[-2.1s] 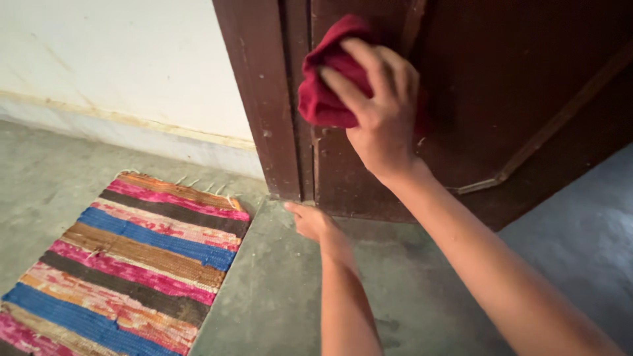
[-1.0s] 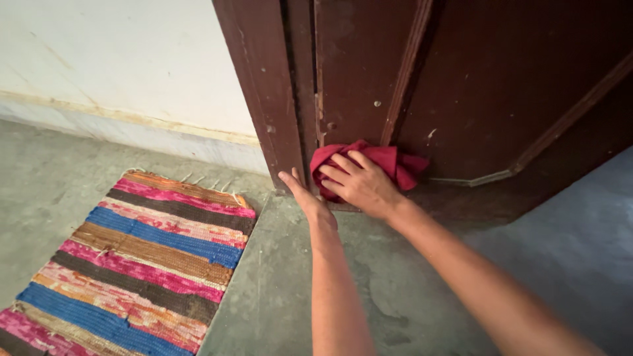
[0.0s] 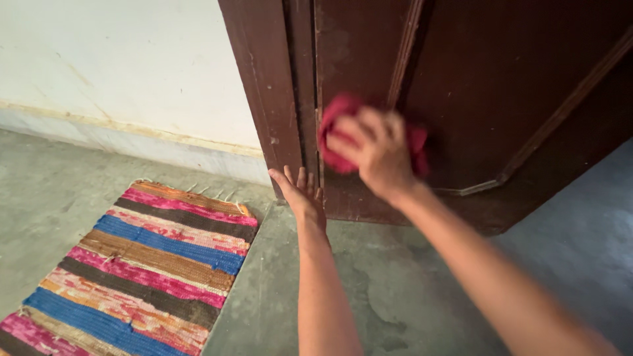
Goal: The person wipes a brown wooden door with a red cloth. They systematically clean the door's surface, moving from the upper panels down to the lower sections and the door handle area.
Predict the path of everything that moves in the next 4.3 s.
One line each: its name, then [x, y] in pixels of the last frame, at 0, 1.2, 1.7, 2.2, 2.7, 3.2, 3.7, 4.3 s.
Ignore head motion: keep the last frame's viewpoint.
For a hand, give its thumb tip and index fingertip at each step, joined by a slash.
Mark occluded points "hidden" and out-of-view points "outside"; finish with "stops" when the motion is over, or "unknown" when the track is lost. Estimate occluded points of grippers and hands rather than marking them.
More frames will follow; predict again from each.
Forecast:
red cloth: [368, 136] [433, 96] [483, 44] [456, 149] [461, 160] [434, 141] [453, 137] [435, 195]
left hand: [270, 174]/[285, 167] [284, 182]/[298, 175] [383, 97]/[345, 84] [400, 170]/[386, 123] [374, 200]/[385, 153] [375, 205]/[382, 158] stops
right hand: [345, 145]/[330, 138] [399, 108]/[415, 87] [482, 64]/[480, 28] [442, 165]/[422, 157] [429, 171]/[425, 162] [412, 154]/[397, 143] [438, 159]/[423, 140] [422, 209]/[402, 198]

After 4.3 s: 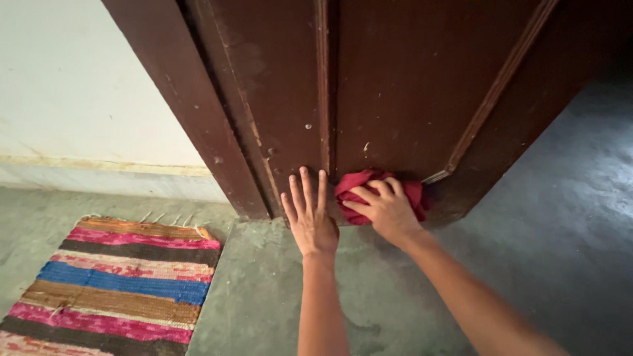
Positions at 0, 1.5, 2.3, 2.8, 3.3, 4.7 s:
red cloth: [378, 194] [442, 181] [530, 99] [483, 178] [481, 186] [458, 215]
left hand: [321, 218]/[320, 169] [365, 198]/[388, 161] [439, 165]/[476, 134] [421, 189]/[450, 167] [410, 195]/[451, 168] [422, 208]/[444, 172]
right hand: [368, 210]/[347, 202] [448, 160]/[471, 160] [564, 70]/[584, 71] [509, 163]/[541, 165] [513, 161]/[515, 159] [484, 201]/[476, 195]

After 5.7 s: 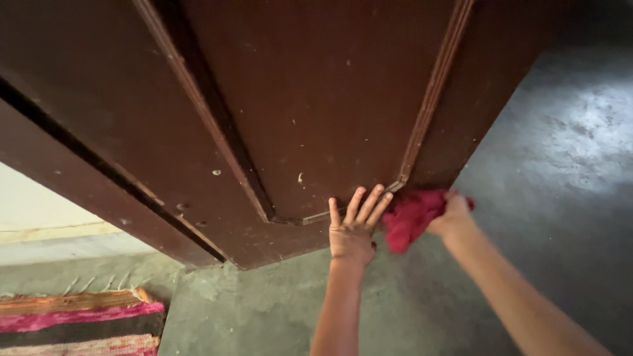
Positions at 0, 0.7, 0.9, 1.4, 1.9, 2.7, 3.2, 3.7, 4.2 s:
red cloth: [419, 214] [413, 198] [419, 170] [402, 206] [424, 146] [395, 198] [415, 146] [438, 119] [411, 158]
left hand: [375, 240]/[389, 191] [347, 240]/[370, 200] [345, 245]/[370, 203] [326, 232]/[347, 179] [319, 249]/[336, 204] [316, 257]/[339, 211] [309, 262]/[323, 216] [323, 258]/[340, 212] [330, 204]/[315, 129]
right hand: [439, 191]/[420, 187] [437, 173]/[435, 166] [444, 150]/[445, 144] [416, 182]/[422, 177] [451, 129]/[462, 122] [418, 171]/[414, 167] [437, 126]/[441, 118] [485, 82]/[473, 72] [443, 123]/[438, 113]

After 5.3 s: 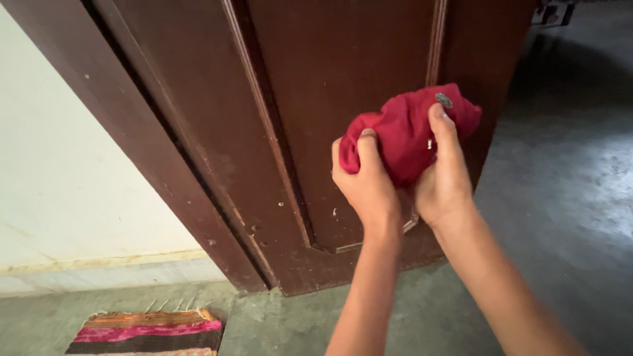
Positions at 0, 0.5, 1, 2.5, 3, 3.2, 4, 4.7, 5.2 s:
red cloth: [408, 131] [422, 145] [400, 126] [346, 203] [334, 196] [340, 207] [347, 225] [374, 254] [324, 230]
left hand: [366, 131]/[370, 130] [393, 124]/[391, 130] [359, 135]/[343, 118] [293, 254]/[281, 221] [297, 255]/[285, 220] [294, 258]/[281, 221] [289, 270]/[283, 224] [288, 277]/[286, 232] [289, 282]/[287, 237]
right hand: [440, 113]/[412, 111] [440, 118]/[413, 122] [393, 124]/[412, 109] [348, 212]/[325, 198] [327, 223]/[314, 196] [338, 228]/[326, 208] [350, 235]/[337, 208] [368, 266]/[347, 250] [327, 234]/[305, 218]

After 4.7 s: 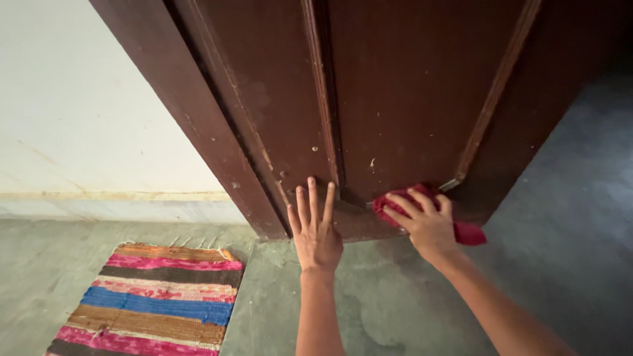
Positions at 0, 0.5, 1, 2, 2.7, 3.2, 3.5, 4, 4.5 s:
red cloth: [417, 212] [371, 181] [392, 102] [356, 96] [359, 104] [460, 71] [362, 104] [469, 31] [443, 45]
left hand: [326, 229]/[328, 182] [327, 234]/[328, 187] [338, 152]/[311, 124] [321, 90]/[317, 63] [315, 108]/[318, 70] [310, 114]/[321, 78] [301, 117]/[320, 81] [282, 109]/[317, 77] [284, 104]/[297, 86]
right hand: [408, 224]/[388, 207] [372, 187]/[352, 168] [395, 126]/[405, 80] [350, 131]/[347, 80] [350, 122]/[343, 82] [452, 87]/[490, 21] [367, 128]/[343, 80] [475, 42]/outside [451, 75]/[460, 12]

